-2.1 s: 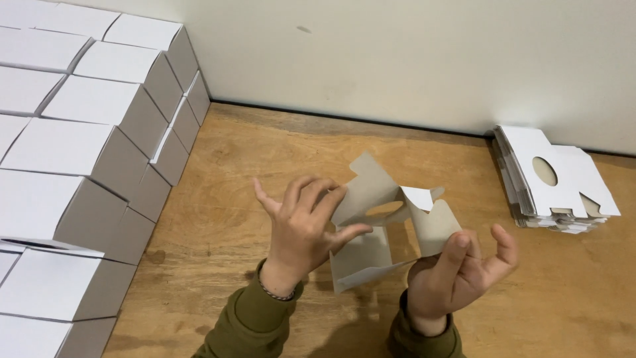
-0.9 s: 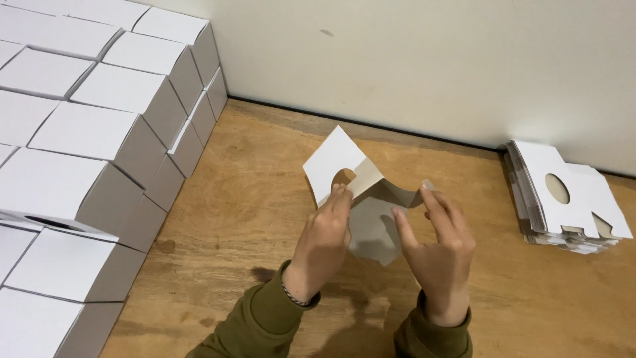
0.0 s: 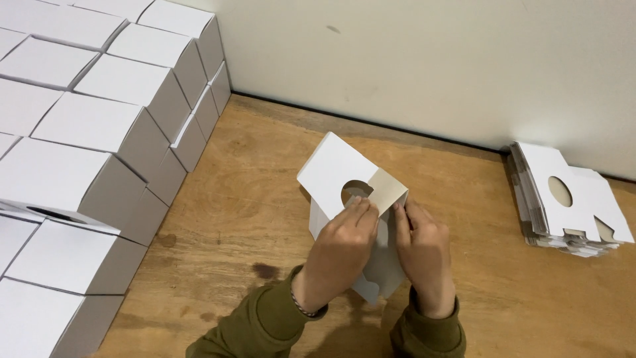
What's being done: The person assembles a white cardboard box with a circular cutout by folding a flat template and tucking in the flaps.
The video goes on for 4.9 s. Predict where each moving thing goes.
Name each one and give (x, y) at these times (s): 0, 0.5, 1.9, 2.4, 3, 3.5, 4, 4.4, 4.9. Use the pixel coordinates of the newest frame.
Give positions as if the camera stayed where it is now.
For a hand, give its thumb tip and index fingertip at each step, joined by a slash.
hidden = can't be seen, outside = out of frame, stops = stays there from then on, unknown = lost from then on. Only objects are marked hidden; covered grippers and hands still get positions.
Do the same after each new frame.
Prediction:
white cardboard box with circular cutout: (356, 209) (377, 192) (371, 225) (383, 211) (384, 275) (365, 257) (384, 242) (383, 254) (363, 263)
left hand: (370, 220)/(376, 207) (361, 209)/(367, 197) (355, 218)/(358, 195) (360, 217)/(345, 201) (351, 240)/(377, 246) (326, 222)/(361, 212) (351, 222)/(350, 204) (352, 222)/(360, 206) (344, 232)/(352, 213)
right hand: (399, 208)/(397, 223) (414, 203)/(416, 186) (389, 233)/(437, 185) (429, 236)/(436, 216) (414, 236)/(413, 232) (434, 266)/(444, 244) (456, 244)/(442, 243) (458, 252)/(450, 230) (381, 224)/(380, 226)

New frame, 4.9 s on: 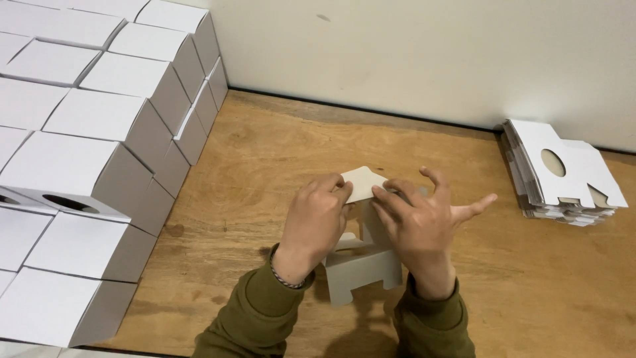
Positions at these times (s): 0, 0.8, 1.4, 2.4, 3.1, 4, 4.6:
white cardboard box with circular cutout: (366, 234) (368, 245) (373, 243) (383, 222) (382, 230) (370, 248) (370, 252)
left hand: (345, 207)/(352, 189) (360, 205)/(355, 206) (344, 220)/(369, 197) (387, 199)/(371, 163) (367, 208)/(385, 173) (359, 205)/(364, 203) (360, 203)/(359, 210)
right hand: (380, 194)/(379, 196) (395, 200)/(392, 201) (392, 197)/(390, 201) (419, 188)/(405, 180) (394, 194)/(390, 186) (380, 208)/(388, 215) (380, 213)/(389, 217)

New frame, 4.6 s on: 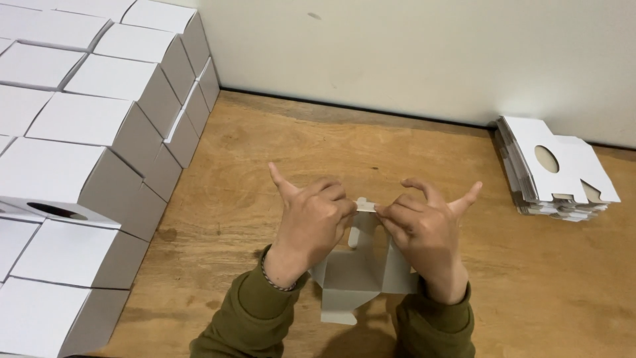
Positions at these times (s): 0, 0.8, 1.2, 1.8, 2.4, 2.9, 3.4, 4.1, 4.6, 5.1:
white cardboard box with circular cutout: (364, 255) (389, 194) (400, 196) (395, 201) (374, 192) (380, 205) (361, 214) (359, 182) (385, 196) (382, 194)
left hand: (353, 206)/(352, 212) (350, 188)/(348, 193) (351, 179)/(344, 174) (376, 236)/(377, 212) (364, 211)/(359, 179) (372, 216)/(353, 150) (361, 206)/(352, 166) (335, 182)/(304, 150) (362, 197)/(324, 153) (372, 212)/(344, 150)
right hand: (373, 216)/(382, 219) (421, 185)/(449, 154) (424, 199)/(508, 174) (408, 229)/(402, 240) (413, 213)/(476, 165) (424, 217)/(411, 217) (418, 237)/(385, 225) (406, 214)/(447, 171) (432, 211)/(468, 191) (412, 243)/(406, 208)

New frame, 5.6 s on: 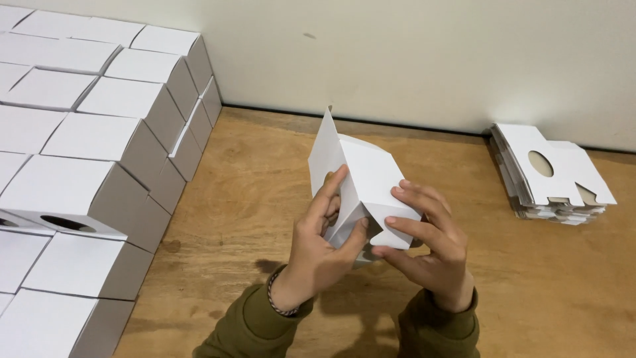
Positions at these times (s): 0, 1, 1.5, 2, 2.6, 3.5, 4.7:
white cardboard box with circular cutout: (364, 194) (363, 206) (376, 209) (350, 195) (366, 197) (358, 197) (381, 192)
left hand: (365, 222)/(345, 167) (367, 228)/(348, 170) (368, 225)/(349, 169) (338, 193)/(302, 152) (350, 218)/(302, 149) (351, 215)/(354, 191) (380, 248)/(346, 178)
right hand: (374, 251)/(390, 221) (402, 233)/(394, 215) (406, 227)/(421, 200) (379, 228)/(374, 227) (395, 254)/(382, 244) (356, 256)/(373, 210) (437, 225)/(466, 196)

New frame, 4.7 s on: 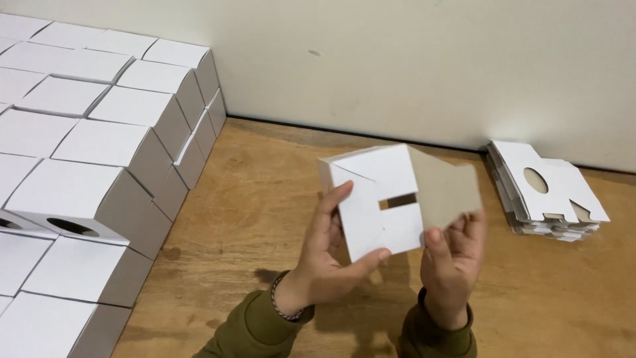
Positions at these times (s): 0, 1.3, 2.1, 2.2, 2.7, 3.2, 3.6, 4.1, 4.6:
white cardboard box with circular cutout: (382, 201) (349, 193) (397, 246) (387, 244) (382, 251) (379, 249) (380, 246) (383, 240) (376, 189)
left hand: (381, 254)/(349, 186) (349, 217)/(284, 187) (352, 282)/(382, 236) (359, 272)/(374, 228) (363, 273)/(381, 234) (359, 272)/(376, 228) (346, 272)/(375, 226) (362, 274)/(359, 203) (371, 222)/(365, 197)
right hand: (435, 234)/(463, 207) (395, 274)/(448, 196) (437, 246)/(428, 209) (425, 245)/(437, 206) (447, 262)/(417, 249) (404, 254)/(407, 245) (396, 250)/(399, 245) (382, 293)/(400, 233) (367, 227)/(405, 200)

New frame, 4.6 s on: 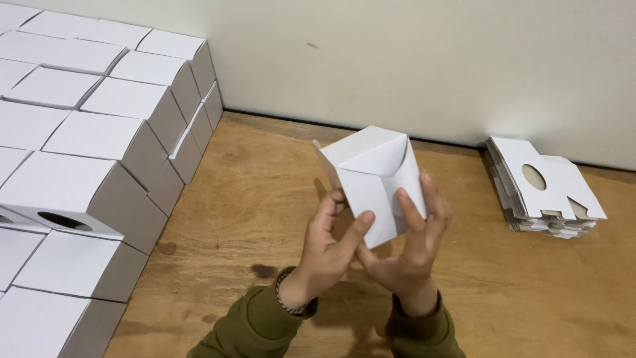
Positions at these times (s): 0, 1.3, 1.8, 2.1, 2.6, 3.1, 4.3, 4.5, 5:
white cardboard box with circular cutout: (374, 183) (353, 181) (358, 183) (363, 191) (365, 197) (368, 198) (377, 155) (355, 156) (401, 199)
left hand: (369, 217)/(363, 192) (357, 212)/(351, 196) (355, 215)/(343, 203) (348, 220)/(342, 195) (370, 237)/(342, 207) (369, 232)/(344, 214) (362, 230)/(339, 167) (315, 192)/(309, 162) (319, 208)/(341, 179)
right hand: (364, 221)/(403, 194) (383, 217)/(401, 197) (387, 225)/(404, 202) (390, 229)/(410, 186) (388, 237)/(418, 194) (387, 234)/(422, 199) (385, 223)/(408, 200) (355, 251)/(370, 223) (424, 270)/(489, 219)

